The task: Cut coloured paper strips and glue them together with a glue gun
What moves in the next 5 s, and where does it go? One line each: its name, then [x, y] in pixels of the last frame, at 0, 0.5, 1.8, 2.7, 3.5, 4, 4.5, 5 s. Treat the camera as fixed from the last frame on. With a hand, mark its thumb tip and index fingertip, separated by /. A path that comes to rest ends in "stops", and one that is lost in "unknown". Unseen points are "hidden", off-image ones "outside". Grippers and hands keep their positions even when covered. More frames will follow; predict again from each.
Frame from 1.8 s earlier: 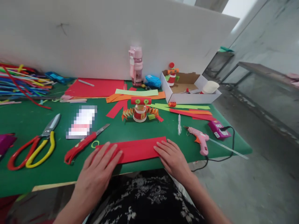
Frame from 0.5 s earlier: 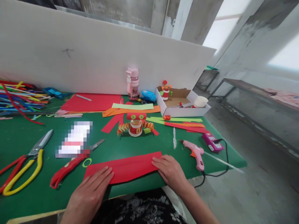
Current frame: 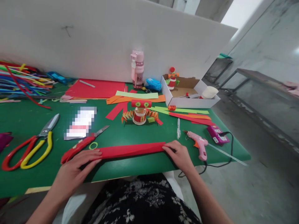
left hand: [99, 161]/[102, 158] [101, 148]/[96, 155] [103, 151]/[98, 161] [101, 153]/[97, 159] [116, 177]/[106, 153] unknown
right hand: [163, 146]/[161, 148] [162, 142]/[164, 149] [164, 145]/[168, 151] [102, 195]/[100, 159] [107, 186]/[104, 159] [130, 181]/[128, 153] [159, 169]/[156, 147] [137, 160]/[135, 144]

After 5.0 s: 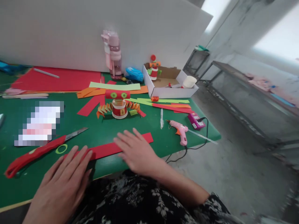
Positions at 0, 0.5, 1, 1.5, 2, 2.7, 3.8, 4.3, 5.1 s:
red paper strip: [114, 148] [109, 132] [120, 147] [117, 159] [122, 163] [113, 153] [117, 150] [116, 157] [114, 151]
left hand: [89, 172]/[91, 151] [82, 153]/[87, 147] [87, 152]/[96, 143] [96, 140]/[91, 149] [85, 148]/[90, 140] [76, 160]/[74, 166] [67, 169]/[75, 166] [71, 184]/[88, 172] [76, 166]/[73, 170]
right hand: [119, 155]/[116, 139] [163, 124]/[156, 117] [99, 144]/[110, 142] [94, 165]/[99, 156] [92, 166]/[102, 162] [116, 165]/[114, 151] [115, 157]/[117, 161] [143, 153]/[137, 152] [148, 138]/[152, 142]

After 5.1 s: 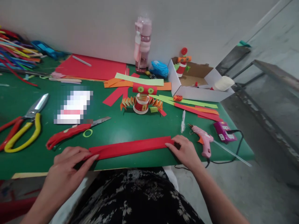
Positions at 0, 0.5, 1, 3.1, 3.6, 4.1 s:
left hand: [98, 155]/[94, 157] [99, 150]/[88, 162] [98, 148]/[88, 161] [92, 158]/[113, 150] [98, 158]/[112, 147] unknown
right hand: [166, 141]/[169, 146] [165, 138]/[174, 146] [164, 137]/[174, 145] [108, 189]/[109, 154] [114, 182]/[122, 147] [142, 169]/[148, 140]

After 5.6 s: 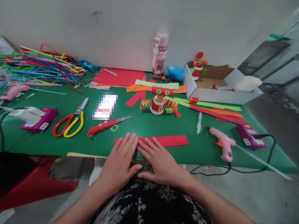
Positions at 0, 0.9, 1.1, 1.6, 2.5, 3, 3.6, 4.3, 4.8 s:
red paper strip: [150, 141] [149, 143] [148, 144] [147, 143] [145, 155] [147, 152] [148, 153] [150, 153] [152, 154]
left hand: [139, 164]/[135, 138] [137, 164]/[136, 140] [150, 165]/[149, 141] [119, 162]/[121, 142] [129, 161]/[138, 156] [129, 150]/[126, 155] [129, 148]/[122, 154] [126, 146]/[126, 145] unknown
right hand: [136, 178]/[136, 147] [154, 169]/[161, 136] [140, 172]/[147, 140] [176, 162]/[178, 138] [155, 162]/[151, 157] [168, 152]/[169, 157] [172, 150]/[179, 159] [175, 149]/[183, 158] [180, 155]/[185, 161]

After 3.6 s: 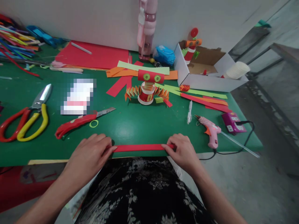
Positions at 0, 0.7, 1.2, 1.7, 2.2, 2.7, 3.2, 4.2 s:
red paper strip: [138, 148] [140, 147] [142, 148] [141, 148] [138, 147] [135, 148] [136, 148] [121, 147]
left hand: [114, 145]/[108, 152] [112, 143]/[112, 141] unknown
right hand: [163, 142]/[170, 150] [166, 141]/[174, 149] [172, 146]/[176, 152] [177, 146]/[178, 145] [110, 184]/[110, 153] [127, 178]/[129, 147] [151, 173]/[151, 143] [152, 165]/[152, 141]

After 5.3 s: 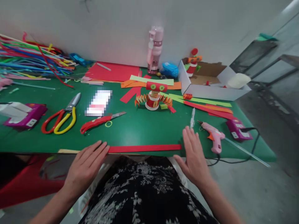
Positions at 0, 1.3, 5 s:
red paper strip: [140, 149] [146, 133] [182, 111]
left hand: [104, 156]/[112, 146] [125, 101]/[129, 109] unknown
right hand: [172, 154]/[183, 132] [168, 150]/[168, 164] [213, 102]/[214, 104]

